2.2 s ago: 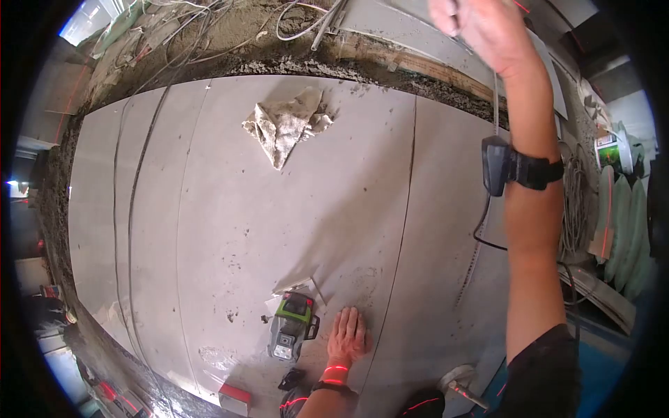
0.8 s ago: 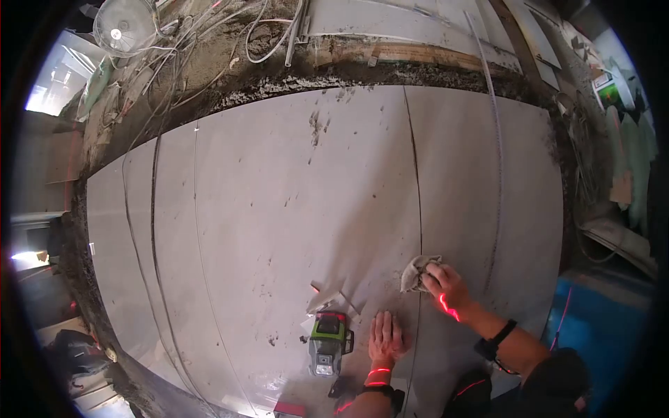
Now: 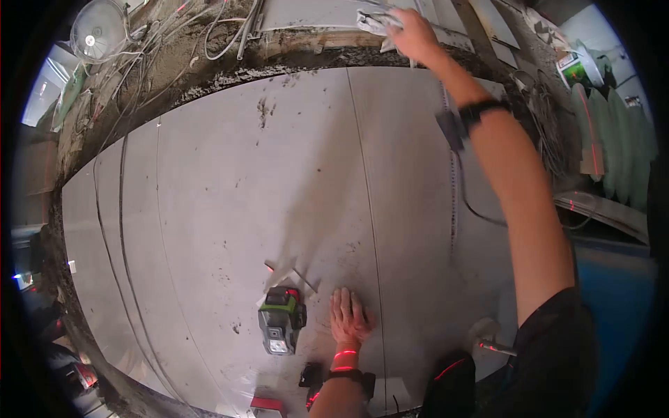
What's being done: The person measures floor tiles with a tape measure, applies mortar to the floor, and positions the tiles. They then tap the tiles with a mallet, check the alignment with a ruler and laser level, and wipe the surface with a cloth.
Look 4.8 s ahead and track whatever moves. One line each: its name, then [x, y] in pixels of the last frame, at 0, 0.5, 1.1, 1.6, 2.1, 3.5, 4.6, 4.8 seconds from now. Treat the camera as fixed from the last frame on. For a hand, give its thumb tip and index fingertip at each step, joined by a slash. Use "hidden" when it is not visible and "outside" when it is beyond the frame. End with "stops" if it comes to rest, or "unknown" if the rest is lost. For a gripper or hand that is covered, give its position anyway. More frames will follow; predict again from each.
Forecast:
dirty white cloth: [376, 22] [428, 349] [469, 389] [420, 384] [238, 369] stops
left hand: [365, 309]/[354, 293] [362, 310]/[353, 297] outside/[266, 415] [270, 407]/[271, 404] outside [348, 77]/[350, 76] [387, 386]/[375, 375] outside
right hand: [386, 29]/[386, 13] [438, 372]/[444, 361] outside/[471, 414] outside outside [427, 281]/[432, 280] [426, 299]/[427, 293] [496, 335]/[497, 333]

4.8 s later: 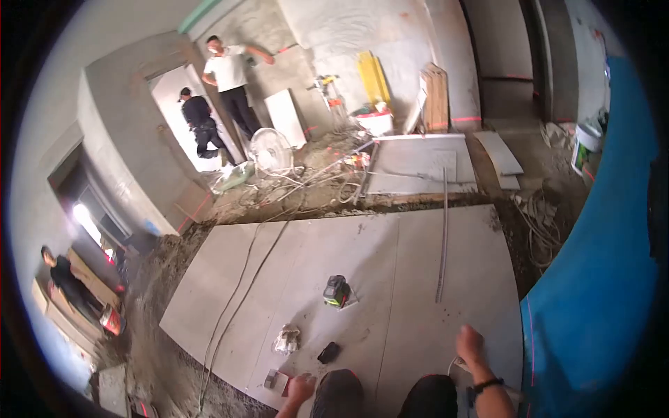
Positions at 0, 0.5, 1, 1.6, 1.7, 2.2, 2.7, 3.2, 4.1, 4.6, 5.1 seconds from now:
round-headed mallet with wooden handle: [459, 368] [473, 371] [476, 368] [474, 392] [474, 395] [473, 400] [503, 358] [485, 375] [489, 386] stops
left hand: [315, 379]/[312, 375] [301, 413]/[298, 411] outside outside outside outside outside outside stops
right hand: [460, 334]/[463, 334] [486, 380]/[501, 373] [481, 391]/[487, 380] outside outside outside [490, 389]/[492, 390] outside outside outside outside

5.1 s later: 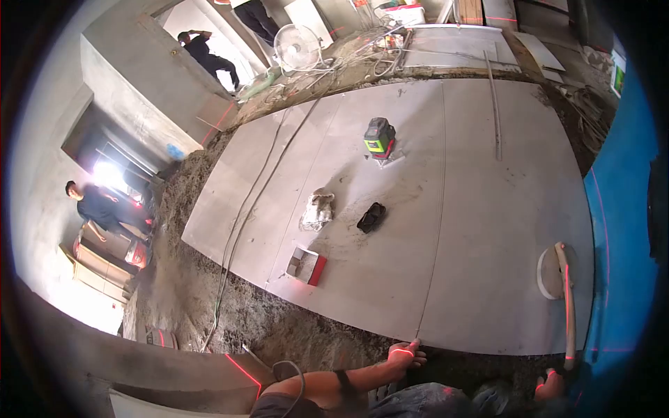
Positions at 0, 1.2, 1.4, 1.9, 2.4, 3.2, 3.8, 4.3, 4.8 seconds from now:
round-headed mallet with wooden handle: [559, 280] [557, 274] [559, 272] [442, 389] outside outside [395, 412] [553, 251] [558, 231]
left hand: [416, 338]/[419, 349] [390, 323]/[383, 326] [414, 347]/[413, 355] [412, 338]/[416, 345] [414, 339]/[413, 347] [413, 339]/[413, 345] [409, 339]/[409, 347] [434, 333]/[429, 342] [470, 156]/[450, 145]
right hand: [540, 383]/[549, 374] [558, 302]/[566, 302] [557, 295]/[559, 304] [471, 372]/[477, 368] outside outside/[419, 415] [433, 403]/[436, 396] [555, 270]/[553, 277] [562, 235]/[564, 247]

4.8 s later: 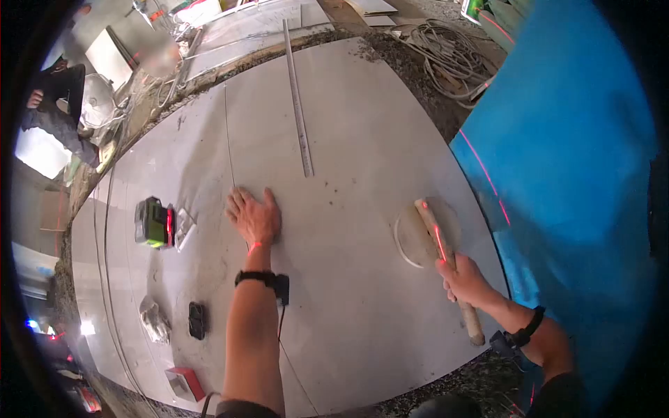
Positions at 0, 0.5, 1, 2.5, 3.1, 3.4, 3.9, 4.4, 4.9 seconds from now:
round-headed mallet with wooden handle: [431, 238] [412, 152] [426, 69] [416, 64] [407, 68] [392, 124] [398, 149] [404, 150] [404, 150]
left hand: [266, 192]/[237, 188] [264, 189]/[237, 184] [262, 190]/[238, 183] [244, 165]/[228, 155] [239, 165]/[232, 155] [244, 179]/[233, 165] [249, 222]/[240, 205] [262, 247]/[254, 229] [313, 409]/[314, 405]
right hand: [439, 263]/[446, 275] [413, 164]/[426, 181] [425, 77]/[430, 80] [418, 73]/[424, 76] [405, 79]/[414, 86] [397, 139]/[409, 148] [401, 161]/[417, 172] [480, 212]/[484, 206] [474, 225]/[480, 215]

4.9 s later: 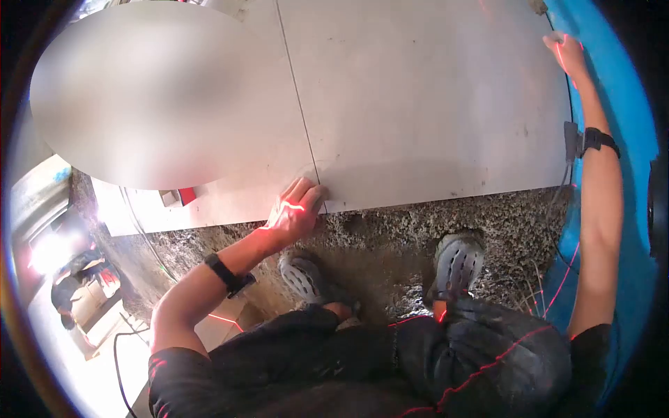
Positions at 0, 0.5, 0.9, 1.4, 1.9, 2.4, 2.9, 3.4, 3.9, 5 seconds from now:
left hand: [321, 200]/[323, 191] [317, 207]/[316, 205] [275, 257]/[270, 260] [313, 218]/[324, 216] [309, 215]/[319, 218] [279, 85]/[283, 90] outside outside outside outside
right hand: [544, 36]/[550, 35] [572, 91]/[575, 88] [552, 153]/[550, 149] [547, 186]/[548, 180] [539, 188]/[540, 182] outside outside outside unknown

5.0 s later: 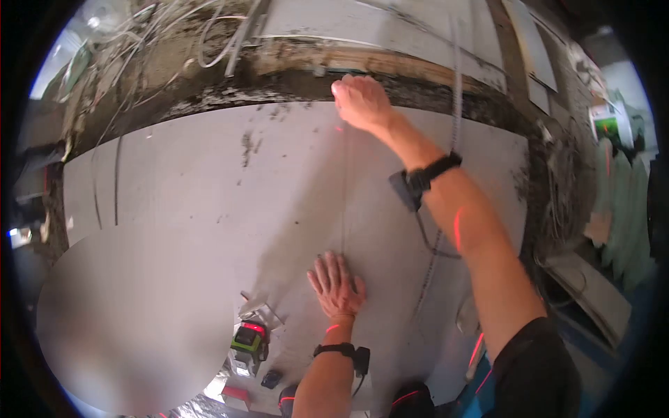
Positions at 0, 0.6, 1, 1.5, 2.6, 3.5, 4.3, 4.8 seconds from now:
round-headed mallet with wooden handle: [471, 324] [477, 317] [458, 373] [431, 412] [416, 416] outside outside [413, 414]
left hand: [356, 281]/[342, 257] [360, 282]/[345, 266] [337, 330]/[323, 314] outside outside [329, 413]/[330, 415] [329, 412]/[330, 415] [336, 417]/[336, 417]
right hand: [339, 96]/[343, 97] [474, 333]/[486, 329] [455, 385]/[469, 378] outside outside outside outside outside

